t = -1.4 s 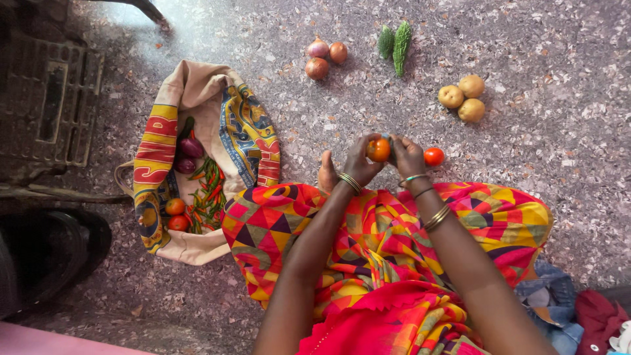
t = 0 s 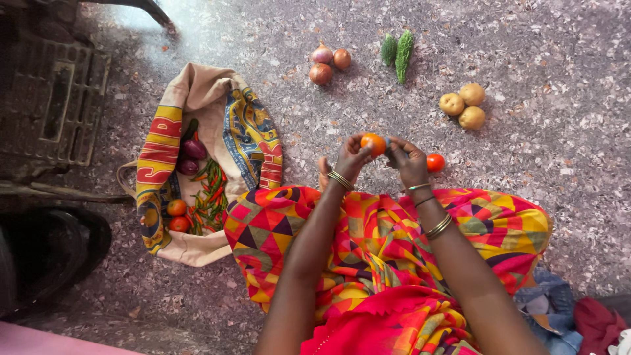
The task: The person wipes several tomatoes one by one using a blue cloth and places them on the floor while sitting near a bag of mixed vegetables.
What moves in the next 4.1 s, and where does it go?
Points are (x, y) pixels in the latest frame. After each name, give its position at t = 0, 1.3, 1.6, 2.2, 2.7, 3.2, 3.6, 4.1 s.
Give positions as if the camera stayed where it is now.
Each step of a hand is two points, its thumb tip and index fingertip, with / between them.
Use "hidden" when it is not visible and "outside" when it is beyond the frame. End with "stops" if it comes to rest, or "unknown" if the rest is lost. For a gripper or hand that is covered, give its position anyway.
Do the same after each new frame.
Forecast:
red-orange tomato: (373, 145) (365, 170) (362, 161) (366, 165) (362, 169) (371, 159) (379, 149) (375, 156)
small blue cloth: (389, 151) (366, 160) (366, 160) (370, 156) (360, 162) (377, 158) (390, 155) (379, 148)
left hand: (374, 147)/(368, 134) (355, 142)/(367, 150) (350, 140)/(364, 145) (357, 141)/(370, 149) (352, 141)/(367, 146) (346, 141)/(358, 142) (359, 144)/(369, 140) (387, 166)/(375, 148)
right hand: (392, 146)/(389, 139) (369, 164)/(365, 153) (371, 162)/(366, 152) (373, 156)/(369, 148) (364, 163)/(360, 153) (357, 169)/(355, 156) (390, 144)/(386, 134) (382, 149)/(379, 141)

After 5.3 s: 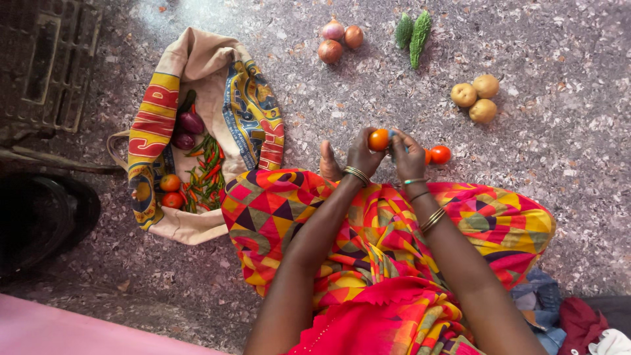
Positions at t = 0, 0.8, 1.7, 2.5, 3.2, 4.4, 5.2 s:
small blue cloth: (390, 137) (382, 154) (387, 135) (382, 138) (393, 137) (385, 141) (378, 144)
left hand: (387, 148)/(376, 131) (371, 144)/(369, 121) (363, 129)/(371, 126) (361, 131)/(363, 130) (374, 135)/(374, 133) (373, 137)/(375, 139) (364, 129)/(367, 135)
right hand: (393, 139)/(391, 131) (389, 144)/(383, 141) (396, 144)/(395, 131) (391, 152)/(385, 136) (398, 147)/(395, 131) (397, 151)/(390, 134) (392, 154)/(383, 138)

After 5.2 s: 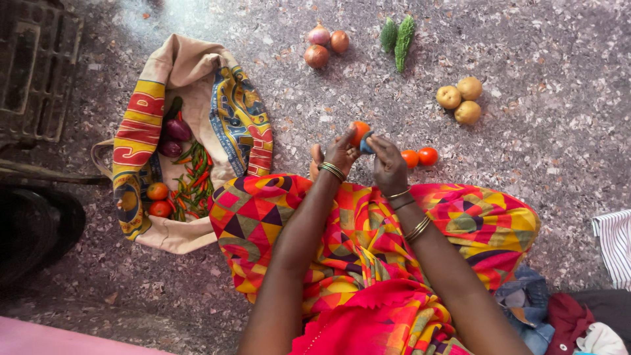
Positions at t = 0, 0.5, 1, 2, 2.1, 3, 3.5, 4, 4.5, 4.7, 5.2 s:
red-orange tomato: (360, 133) (363, 136) (361, 140) (360, 146) (353, 139) (361, 151) (354, 141) (373, 143) (361, 133) (374, 146) (366, 139)
small blue cloth: (367, 144) (374, 140) (368, 141) (369, 141) (366, 143) (367, 142) (363, 145) (383, 136) (372, 139) (385, 136) (378, 139)
left hand: (352, 129)/(355, 135) (354, 130)/(360, 136) (356, 129)/(362, 136) (347, 124)/(364, 136) (342, 121)/(358, 132) (351, 126)/(364, 141) (346, 131)/(357, 131) (365, 144)/(363, 134) (359, 140)/(358, 125) (367, 148)/(368, 133) (359, 142)/(361, 128)
right hand: (380, 153)/(371, 138) (382, 151)/(373, 137) (383, 149)/(373, 136) (379, 150)/(369, 136) (377, 152)/(367, 138) (376, 151)/(366, 137) (374, 153)/(364, 139) (390, 145)/(384, 129) (376, 146)/(376, 134) (388, 139)/(387, 129) (382, 143)/(381, 133)

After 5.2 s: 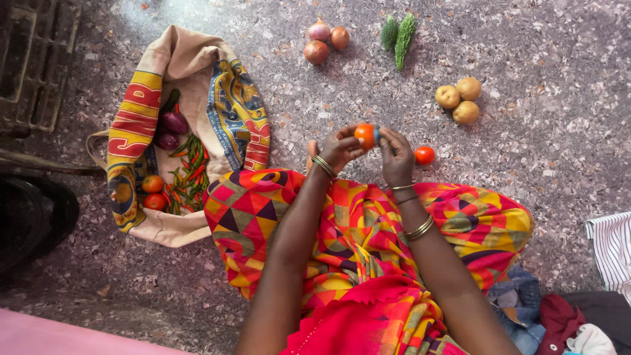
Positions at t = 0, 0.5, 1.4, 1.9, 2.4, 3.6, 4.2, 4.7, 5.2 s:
red-orange tomato: (365, 136) (365, 137) (358, 134) (351, 140) (349, 141) (349, 141) (364, 144) (427, 141) (427, 134)
small blue cloth: (377, 136) (377, 135) (380, 141) (350, 147) (353, 148) (359, 145) (379, 150) (464, 127) (476, 122)
left hand: (358, 139)/(361, 125) (357, 139)/(359, 126) (350, 128)/(358, 120) (347, 121)/(356, 131) (337, 119)/(353, 128) (335, 122)/(350, 131) (350, 123)/(360, 133) (428, 150)/(427, 132) (427, 169)/(432, 144)
right hand: (381, 140)/(380, 130) (381, 139)/(379, 129) (386, 142)/(384, 130) (356, 152)/(354, 141) (359, 149)/(357, 139) (365, 150)/(364, 140) (391, 150)/(386, 141) (473, 128)/(469, 117) (488, 120)/(485, 109)

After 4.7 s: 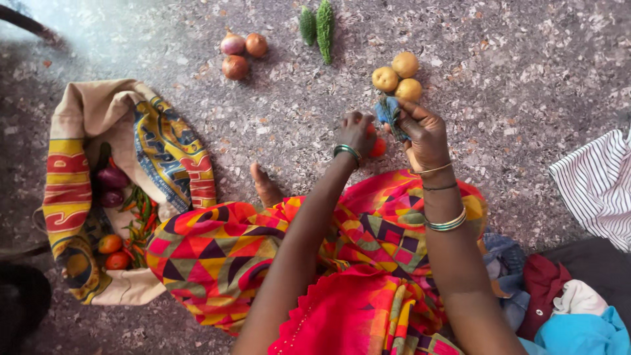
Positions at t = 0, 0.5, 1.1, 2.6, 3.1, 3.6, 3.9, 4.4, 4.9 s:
small blue cloth: (390, 114) (400, 106) (398, 105) (385, 112) (376, 114) (338, 140) (313, 141) (323, 142) (325, 150)
orange tomato with a yellowish patch: (109, 244) (109, 244) (109, 244) (91, 251) (90, 200) (297, 147) (302, 146) (309, 151) (310, 162)
left hand: (377, 135)/(372, 117) (379, 155)/(378, 130) (383, 168)/(387, 140) (121, 234)/(110, 234) (114, 186)/(97, 183) (290, 143)/(299, 136) (296, 146)/(303, 137) (315, 157)/(309, 137) (324, 166)/(312, 157)
right hand: (399, 114)/(393, 103) (410, 103)/(405, 90) (407, 101)/(402, 90) (392, 111)/(389, 94) (386, 113)/(380, 102) (345, 139)/(339, 130) (319, 149)/(315, 137) (330, 143)/(326, 132) (322, 149)/(322, 141)

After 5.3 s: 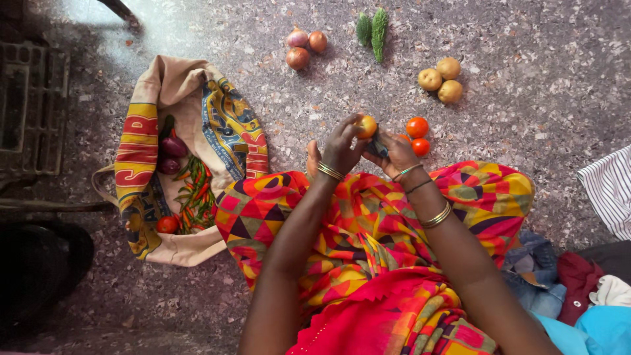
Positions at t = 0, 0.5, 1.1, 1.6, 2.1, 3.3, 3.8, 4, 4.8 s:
small blue cloth: (379, 147) (382, 144) (374, 125) (365, 129) (361, 141) (359, 123) (353, 127) (360, 117) (347, 135)
orange tomato with a yellowish patch: (366, 126) (369, 129) (359, 124) (355, 129) (353, 124) (351, 122) (350, 121) (352, 122) (346, 130)
left hand: (370, 139)/(362, 130) (369, 141)/(364, 131) (352, 123)/(356, 114) (345, 122)/(353, 116) (339, 117)/(352, 113) (340, 120)/(346, 112) (344, 122)/(347, 113) (345, 122)/(348, 113) (336, 124)/(344, 124)
right hand: (384, 129)/(371, 130) (385, 127)/(374, 129) (377, 126)/(372, 120) (369, 134)/(366, 121) (370, 142)/(360, 131) (363, 129)/(361, 116) (362, 132)/(359, 119) (365, 123)/(364, 110) (357, 139)/(354, 128)

